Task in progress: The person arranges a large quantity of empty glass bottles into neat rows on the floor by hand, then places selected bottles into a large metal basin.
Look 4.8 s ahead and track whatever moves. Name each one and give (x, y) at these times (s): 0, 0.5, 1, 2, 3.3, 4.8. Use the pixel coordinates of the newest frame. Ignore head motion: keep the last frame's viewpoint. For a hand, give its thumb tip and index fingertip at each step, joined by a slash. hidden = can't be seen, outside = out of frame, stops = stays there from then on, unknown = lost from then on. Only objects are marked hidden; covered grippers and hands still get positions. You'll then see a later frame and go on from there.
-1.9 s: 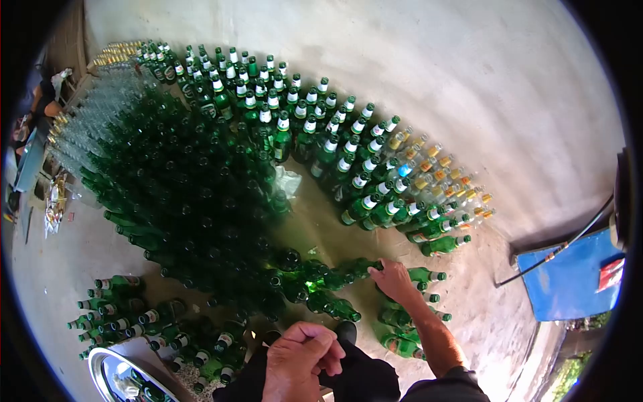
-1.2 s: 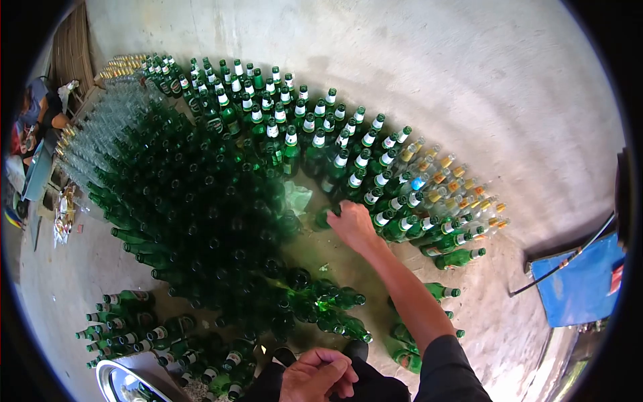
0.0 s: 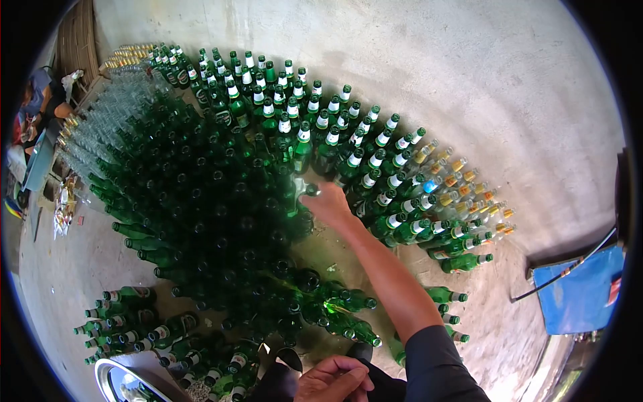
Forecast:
right hand: (302, 198)/(315, 198) (306, 195)/(318, 197) (302, 195)/(315, 197) (302, 191)/(320, 194) (310, 214)/(314, 185) (299, 225)/(331, 192)

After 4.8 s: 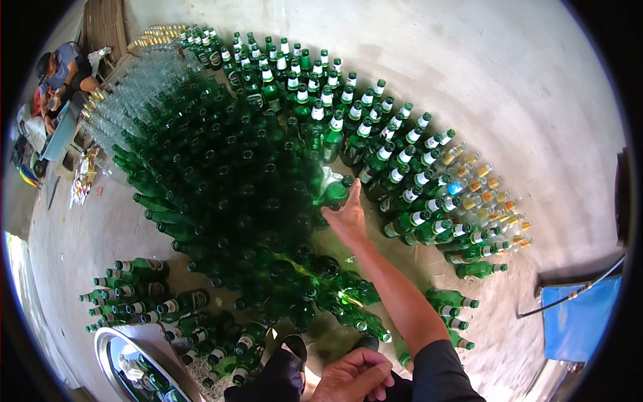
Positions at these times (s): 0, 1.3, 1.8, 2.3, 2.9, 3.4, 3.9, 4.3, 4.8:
unlabeled green glass bottle: (321, 214) (320, 216) (324, 217) (333, 218) (349, 227) (334, 225) stops
right hand: (325, 211)/(359, 182) (325, 212)/(340, 202) (328, 219)/(340, 202) (330, 221)/(344, 209) (350, 223)/(362, 225) (336, 224)/(345, 222) (335, 226)/(346, 223) (335, 234)/(347, 222) (362, 240)/(365, 233)

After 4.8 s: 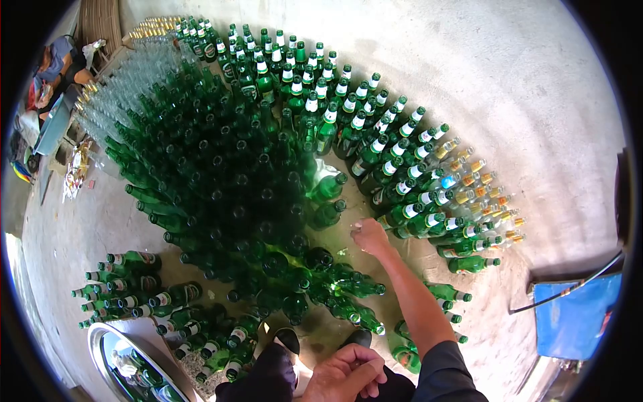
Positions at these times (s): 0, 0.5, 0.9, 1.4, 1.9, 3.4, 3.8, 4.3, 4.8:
right hand: (355, 232)/(358, 225) (339, 169)/(353, 176) (331, 182)/(342, 177) (350, 178)/(356, 186) (342, 186)/(354, 181) (321, 188)/(341, 183) (328, 185)/(347, 182) (341, 190)/(348, 184) (333, 183)/(338, 173)

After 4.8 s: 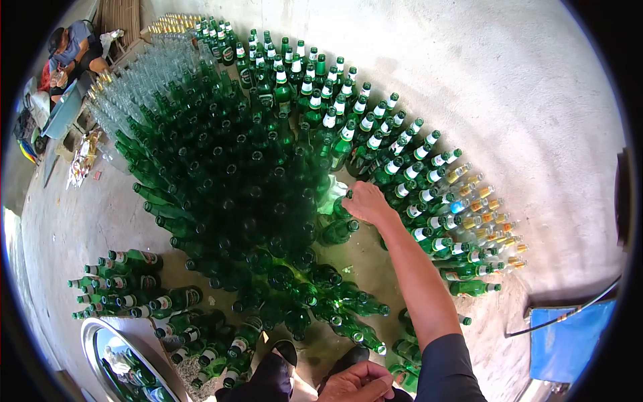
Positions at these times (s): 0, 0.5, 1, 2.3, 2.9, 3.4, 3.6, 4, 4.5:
right hand: (347, 202)/(352, 192) (341, 197)/(353, 192) (342, 200)/(357, 199) (354, 204)/(367, 206) (349, 204)/(362, 204) (355, 205)/(365, 207) (367, 209)/(374, 207) (354, 241)/(360, 236) (336, 223)/(344, 228)

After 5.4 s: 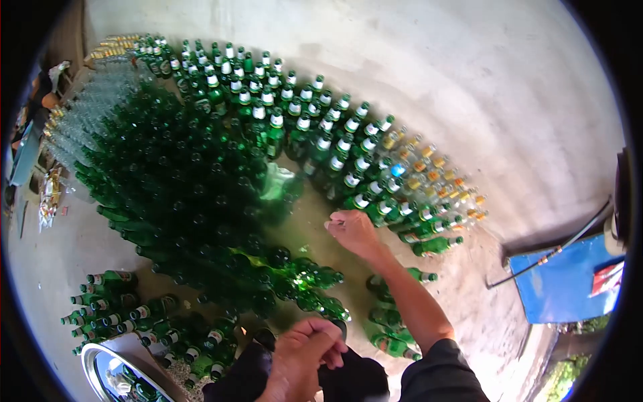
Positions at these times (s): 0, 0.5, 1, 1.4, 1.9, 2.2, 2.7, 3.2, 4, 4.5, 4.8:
unlabeled green glass bottle: (334, 308) (334, 308) (334, 308) (334, 308) (334, 309) (349, 305) (335, 232) (314, 201) (304, 200) (309, 202) (309, 202)
left hand: (334, 327)/(338, 331) (318, 328)/(325, 329) (273, 323)/(283, 323) (282, 341)/(294, 340) (275, 358)/(288, 357) (280, 361)/(291, 362) (305, 350)/(314, 351) (316, 341)/(322, 346) (315, 339)/(322, 344) (282, 332)/(291, 334) (265, 334)/(275, 335)
right hand: (329, 224)/(337, 227) (409, 274)/(419, 267) (389, 295)/(398, 279) (335, 329)/(340, 304) (339, 320)/(344, 306) (363, 305)/(368, 298) (346, 228)/(355, 220) (323, 195)/(332, 188) (310, 190)/(320, 182) (330, 205)/(338, 197) (345, 291)/(346, 285)

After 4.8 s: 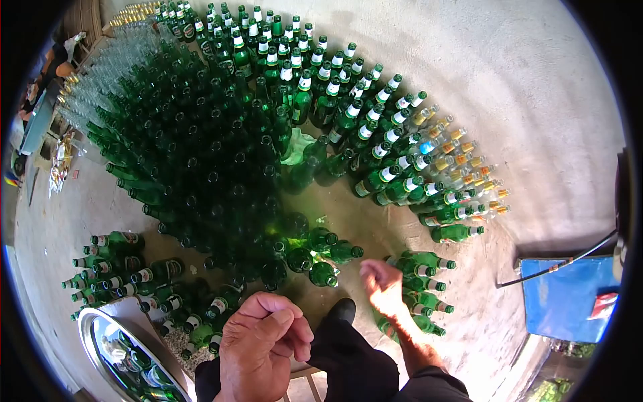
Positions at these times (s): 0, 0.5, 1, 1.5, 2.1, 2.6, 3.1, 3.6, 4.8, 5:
unlabeled green glass bottle: (323, 274) (323, 276) (372, 288) (341, 200) (317, 191) (316, 190) (316, 190) (316, 190) hidden hidden
unlabeled green glass bottle: (345, 251) (345, 251) (345, 251) (345, 251) (345, 251) (345, 251) (343, 253) (363, 239) (304, 200) (302, 200)
left hand: (278, 309)/(289, 312) (246, 327)/(261, 327) (268, 338)/(278, 339) (289, 335)/(302, 338) (323, 341)/(330, 346) (338, 354)/(343, 360) (342, 359)/(348, 366) (346, 362)/(350, 366) (351, 359)/(354, 362) (348, 358)/(352, 361)
right hand: (363, 269)/(364, 262) (324, 287)/(334, 274) (387, 282)/(397, 282) (353, 197)/(364, 198) (322, 183)/(336, 178) (350, 227)/(359, 221) (352, 260)/(362, 251) (373, 242)/(383, 241) (309, 196)/(322, 197) (304, 194)/(319, 196)

